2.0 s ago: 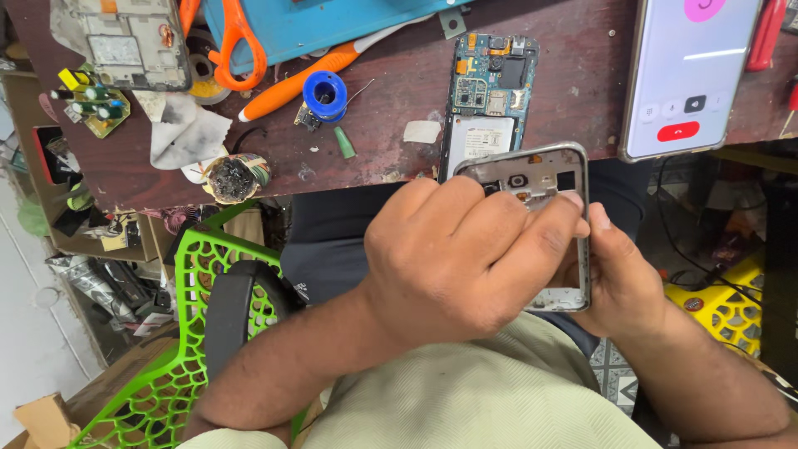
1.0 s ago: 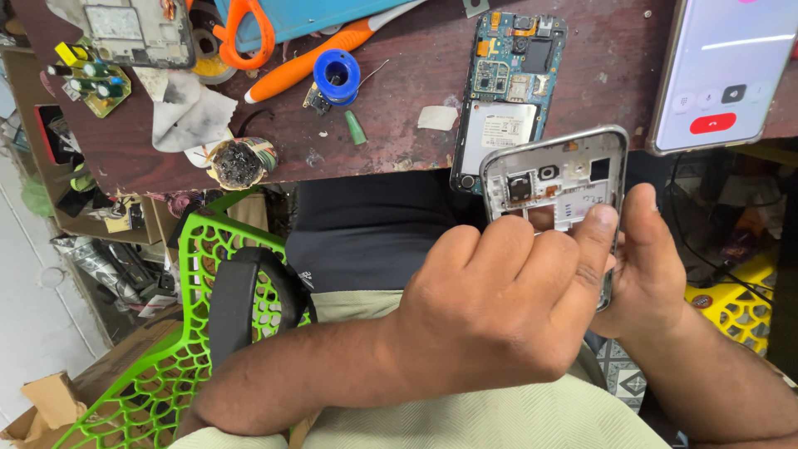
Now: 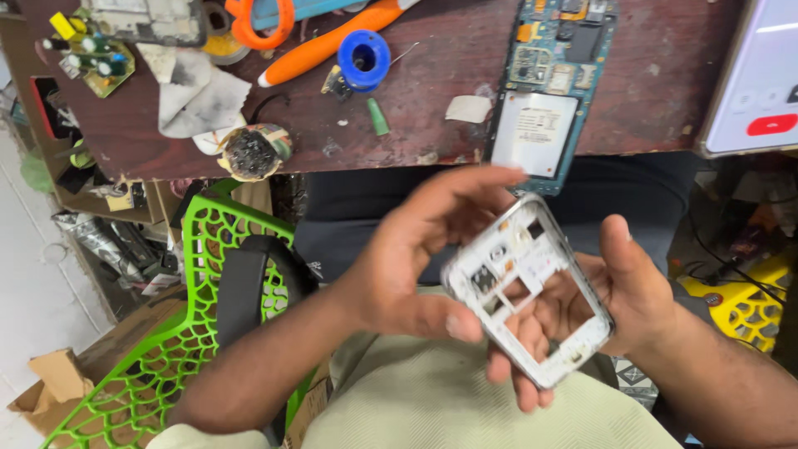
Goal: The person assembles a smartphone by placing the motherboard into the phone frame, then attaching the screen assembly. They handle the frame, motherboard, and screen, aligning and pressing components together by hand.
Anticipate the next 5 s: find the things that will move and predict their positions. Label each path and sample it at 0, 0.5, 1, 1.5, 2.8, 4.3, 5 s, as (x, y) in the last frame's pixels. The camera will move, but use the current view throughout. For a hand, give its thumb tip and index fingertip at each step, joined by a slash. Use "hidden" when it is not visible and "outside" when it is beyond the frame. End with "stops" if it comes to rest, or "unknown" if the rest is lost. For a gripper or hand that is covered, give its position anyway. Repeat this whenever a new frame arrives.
white and silver phone frame: (529, 289) (527, 313) (533, 316) (437, 248) (430, 250) (477, 251) (448, 259)
phone motherboard assembly: (551, 92) (551, 92) (551, 92) (551, 92) (551, 92) (551, 92) (578, 86)
left hand: (468, 329)/(500, 175) (467, 379)/(537, 236) (474, 385)/(550, 251) (345, 284)/(458, 159) (371, 255)/(456, 172) (440, 224)/(507, 180) (417, 255)/(484, 186)
right hand: (627, 218)/(485, 303) (616, 230)/(492, 342) (622, 235)/(494, 343) (635, 229)/(601, 239) (589, 212)/(594, 216) (636, 45)/outside (534, 96)/outside

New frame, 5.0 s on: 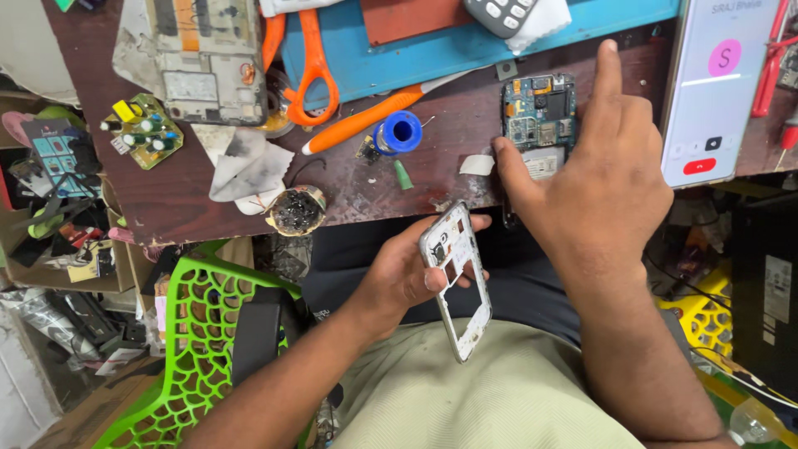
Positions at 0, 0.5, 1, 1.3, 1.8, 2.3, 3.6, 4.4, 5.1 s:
phone motherboard assembly: (540, 145) (544, 143) (547, 147) (554, 145) (556, 147) (563, 142) (566, 250) (573, 257) (575, 234)
left hand: (436, 275)/(474, 220) (439, 277)/(476, 221) (440, 275)/(477, 219) (443, 274)/(479, 218) (444, 273)/(479, 220) (443, 275)/(478, 221) (387, 284)/(473, 213) (390, 285)/(465, 223) (428, 293)/(471, 213)
right hand: (505, 149)/(615, 44) (518, 148)/(628, 46) (522, 146)/(621, 44) (530, 143)/(568, 105) (526, 145)/(547, 110) (540, 141)/(559, 106) (581, 248)/(542, 158) (589, 238)/(553, 197) (630, 225)/(551, 205)

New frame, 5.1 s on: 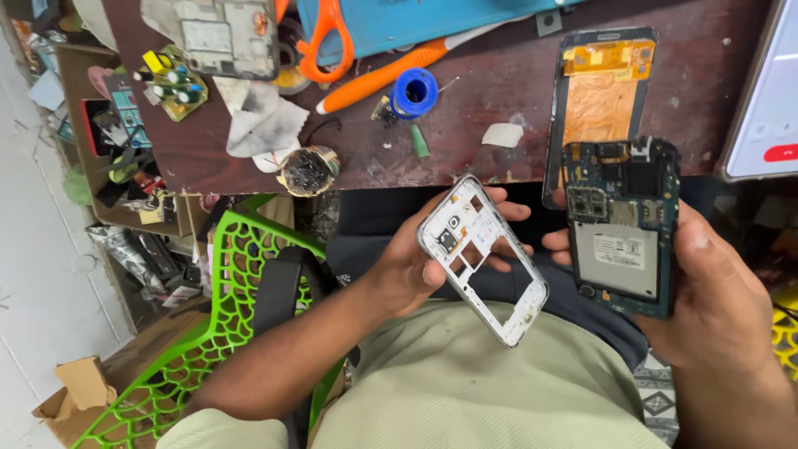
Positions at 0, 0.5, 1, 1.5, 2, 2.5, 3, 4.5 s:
white and silver phone frame: (484, 259) (479, 264) (493, 267) (487, 269) (479, 266) (480, 268) (481, 275) (492, 288)
phone motherboard assembly: (621, 227) (635, 226) (551, 264) (606, 239) (618, 221) (659, 209) (647, 209) (504, 287)
left hand: (432, 275)/(501, 191) (423, 310)/(480, 197) (450, 309)/(493, 205) (436, 304)/(493, 203) (423, 297)/(478, 186) (424, 316)/(472, 198) (426, 327)/(466, 207) (461, 363)/(472, 249)
right hand: (694, 224)/(599, 190) (700, 256)/(594, 187) (560, 317)/(560, 258) (664, 272)/(606, 205) (701, 232)/(602, 178) (720, 246)/(628, 204) (711, 240)/(620, 200) (500, 323)/(478, 321)

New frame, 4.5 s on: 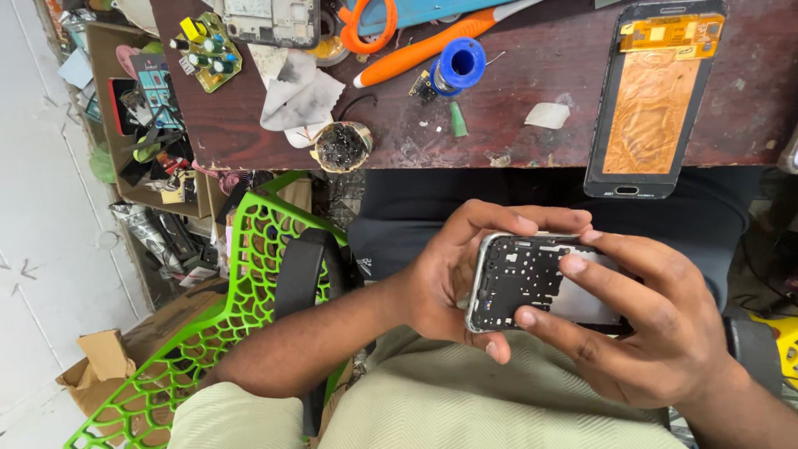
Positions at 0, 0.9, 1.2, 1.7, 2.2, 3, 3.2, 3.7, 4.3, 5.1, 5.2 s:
white and silver phone frame: (542, 284) (543, 266) (552, 253) (560, 261) (553, 276) (515, 299) (501, 299) (499, 309) (502, 317) (500, 329) (500, 328)
phone motherboard assembly: (552, 284) (548, 267) (553, 256) (562, 269) (553, 287) (515, 306) (498, 307) (497, 317) (500, 325) (497, 338) (497, 337)
left hand: (503, 364)/(521, 240) (489, 335)/(519, 212) (491, 297)/(520, 208) (507, 251)/(517, 232) (518, 270)/(523, 254) (510, 301)/(521, 265) (489, 301)/(516, 246) (489, 311)/(529, 253) (484, 324)/(520, 256) (480, 339)/(513, 267) (479, 338)/(512, 268)
right hand: (543, 323)/(524, 319) (538, 313)/(502, 292) (545, 302)/(509, 270) (587, 299)/(643, 230) (567, 279)/(577, 257) (547, 309)/(522, 287) (530, 304)/(503, 284) (528, 319)/(498, 295) (545, 314)/(516, 272) (547, 319)/(489, 257) (540, 319)/(486, 262)

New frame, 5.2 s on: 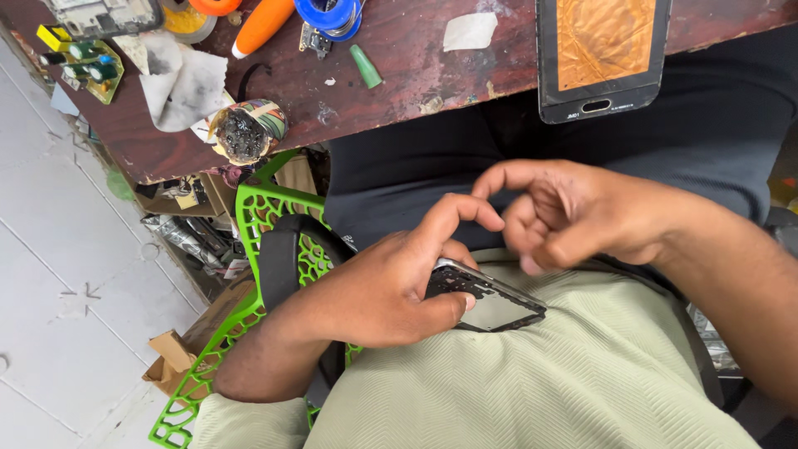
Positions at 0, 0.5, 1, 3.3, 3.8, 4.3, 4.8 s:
white and silver phone frame: (484, 291) (483, 286) (472, 265) (481, 220) (466, 215) (461, 229) (465, 242)
phone motherboard assembly: (481, 301) (481, 296) (471, 273) hidden hidden hidden hidden
left hand: (461, 305)/(490, 221) (463, 299)/(493, 217) (457, 267)/(469, 191) (379, 156)/(450, 131) (386, 168)/(439, 128) (386, 180)/(440, 135) (393, 169)/(455, 135)
right hand: (531, 270)/(466, 216) (512, 285)/(462, 235) (510, 257)/(472, 211) outside (460, 181)/(461, 172) (454, 189)/(452, 175) (468, 195)/(463, 181)

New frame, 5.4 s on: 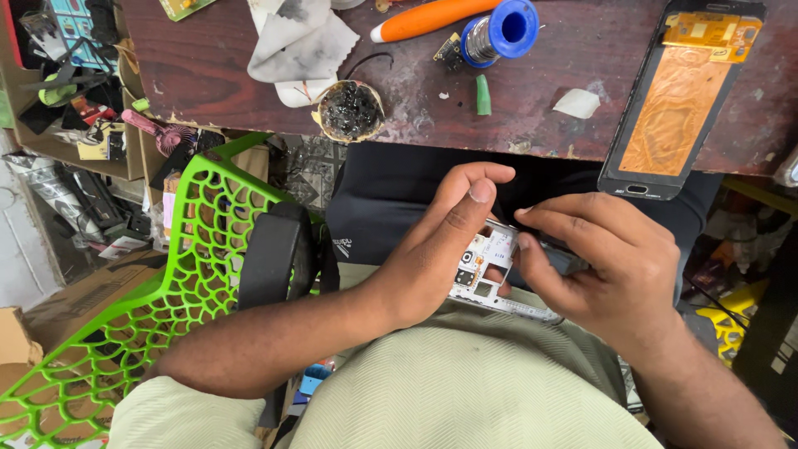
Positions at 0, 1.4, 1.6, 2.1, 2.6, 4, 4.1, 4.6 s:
white and silver phone frame: (509, 271) (519, 258) (519, 250) (503, 255) (522, 259) (531, 265) (530, 266) (532, 272)
phone motherboard assembly: hidden outside (726, 142) (588, 250) (736, 230) (539, 266) (537, 266) (535, 273)
left hand: (475, 185)/(512, 179) (454, 165)/(506, 165) (446, 157)/(501, 156) (432, 151)/(504, 158) (441, 157)/(514, 194) (446, 161)/(526, 177) (445, 165)/(524, 178) (509, 250)/(522, 180)
right hand: (524, 231)/(528, 213) outside outside/(708, 175) (605, 316)/(606, 274) (715, 304)/(729, 231) (550, 320)/(544, 290) (551, 319)/(541, 288) (535, 318)/(529, 294)

